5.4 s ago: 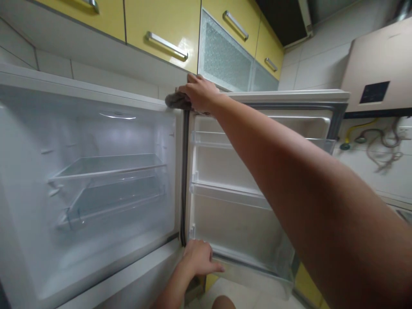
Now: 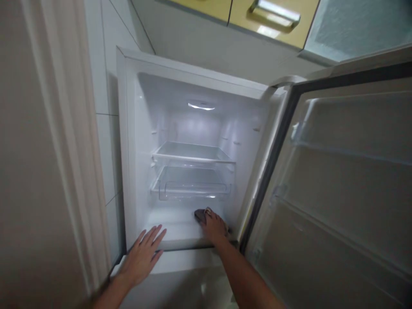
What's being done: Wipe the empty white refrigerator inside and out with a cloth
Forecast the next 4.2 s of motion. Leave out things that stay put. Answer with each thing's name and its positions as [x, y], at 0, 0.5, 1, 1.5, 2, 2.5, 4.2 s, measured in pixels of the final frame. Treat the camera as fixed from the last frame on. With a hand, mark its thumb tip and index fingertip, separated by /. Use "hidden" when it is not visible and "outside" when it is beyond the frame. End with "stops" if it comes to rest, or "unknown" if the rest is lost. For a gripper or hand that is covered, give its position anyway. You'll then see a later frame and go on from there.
brown patterned cleaning cloth: [205, 217] [182, 210] [162, 204] [183, 212] [171, 211] [160, 210] [160, 210]
left hand: [159, 248]/[168, 232] [155, 250]/[166, 230] [153, 250]/[164, 232] [155, 249]/[165, 232] [153, 252]/[166, 232] [150, 251]/[165, 232] [149, 252]/[163, 231]

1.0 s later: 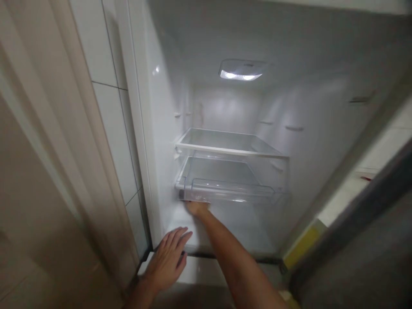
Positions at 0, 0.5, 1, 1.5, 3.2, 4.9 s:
brown patterned cleaning cloth: [187, 197] [211, 210] [197, 207] [185, 204] stops
right hand: [182, 202]/[186, 196] [208, 214]/[210, 207] unknown

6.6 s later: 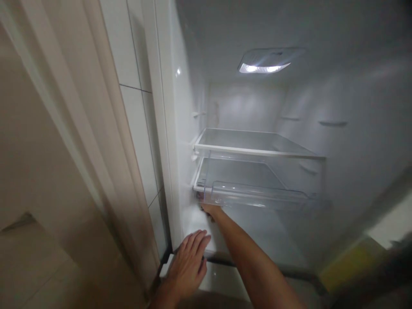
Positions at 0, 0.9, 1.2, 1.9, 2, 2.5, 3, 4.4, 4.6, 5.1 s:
brown patterned cleaning cloth: [203, 203] [260, 226] [243, 217] [243, 248] [247, 234] [283, 248] [210, 247] [180, 118] [183, 148] [188, 214]
left hand: [198, 257]/[210, 238] [201, 255]/[214, 240] [200, 255]/[212, 237] [236, 249]/[239, 228] [246, 239]/[243, 225] [298, 266]/[292, 242] [213, 264]/[213, 248] [188, 138]/[166, 120] [187, 163]/[170, 148] [183, 229]/[180, 218]
right hand: [198, 203]/[201, 201] [256, 228]/[259, 223] [236, 215]/[238, 210] [255, 271]/[260, 248] [265, 282]/[268, 257] [260, 305]/[267, 286] outside/[263, 285] [241, 275]/[234, 254] [241, 276]/[234, 253] [233, 286]/[235, 255]

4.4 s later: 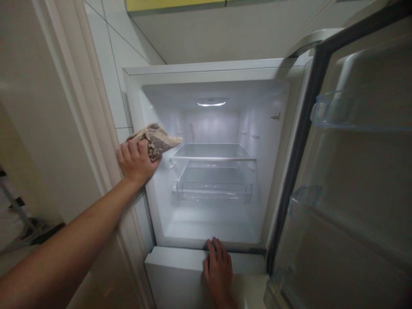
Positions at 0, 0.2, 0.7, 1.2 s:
brown patterned cleaning cloth: [153, 142] [158, 160] [167, 211] [196, 250]
left hand: [159, 153]/[145, 143] [161, 170]/[149, 161] [162, 222]/[160, 214] [190, 261]/[194, 246]
right hand: [210, 258]/[206, 242] [210, 259]/[206, 242] [204, 266]/[205, 242] [219, 283]/[215, 259]

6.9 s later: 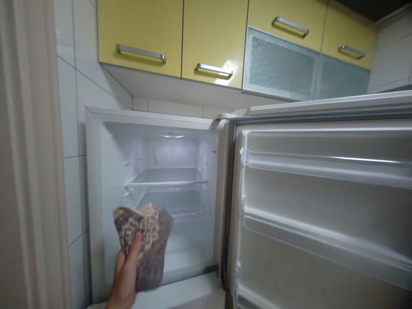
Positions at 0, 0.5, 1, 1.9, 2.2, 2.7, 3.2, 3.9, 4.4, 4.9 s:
brown patterned cleaning cloth: [145, 244] hidden hidden [169, 296] [174, 297] [182, 297] [192, 299] [133, 266] outside hidden
clear plastic fridge drawer: [175, 204] [175, 204] [175, 204] [161, 239] [155, 281] [146, 308] [150, 307] outside outside outside

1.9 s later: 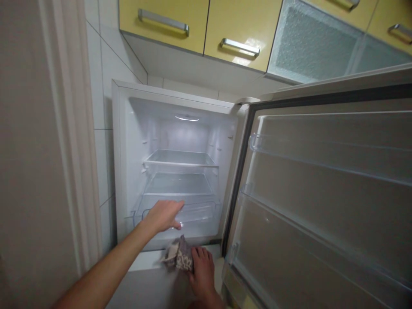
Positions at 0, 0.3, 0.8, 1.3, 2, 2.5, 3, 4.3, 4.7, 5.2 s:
brown patterned cleaning cloth: [180, 256] [184, 256] [193, 257] [203, 258] [149, 230] [138, 292] hidden [139, 291] [176, 270] [187, 205]
clear plastic fridge drawer: [175, 211] [171, 242] [162, 261] [164, 262] [158, 272] [167, 277] [164, 276] [167, 278] [166, 264] [168, 229]
left hand: [177, 229]/[179, 212] [158, 297]/[167, 272] outside/[154, 291] outside/[169, 282] [162, 308]/[170, 305] outside/[165, 305] outside/[163, 307] outside outside/[162, 290] [166, 239]/[170, 232]

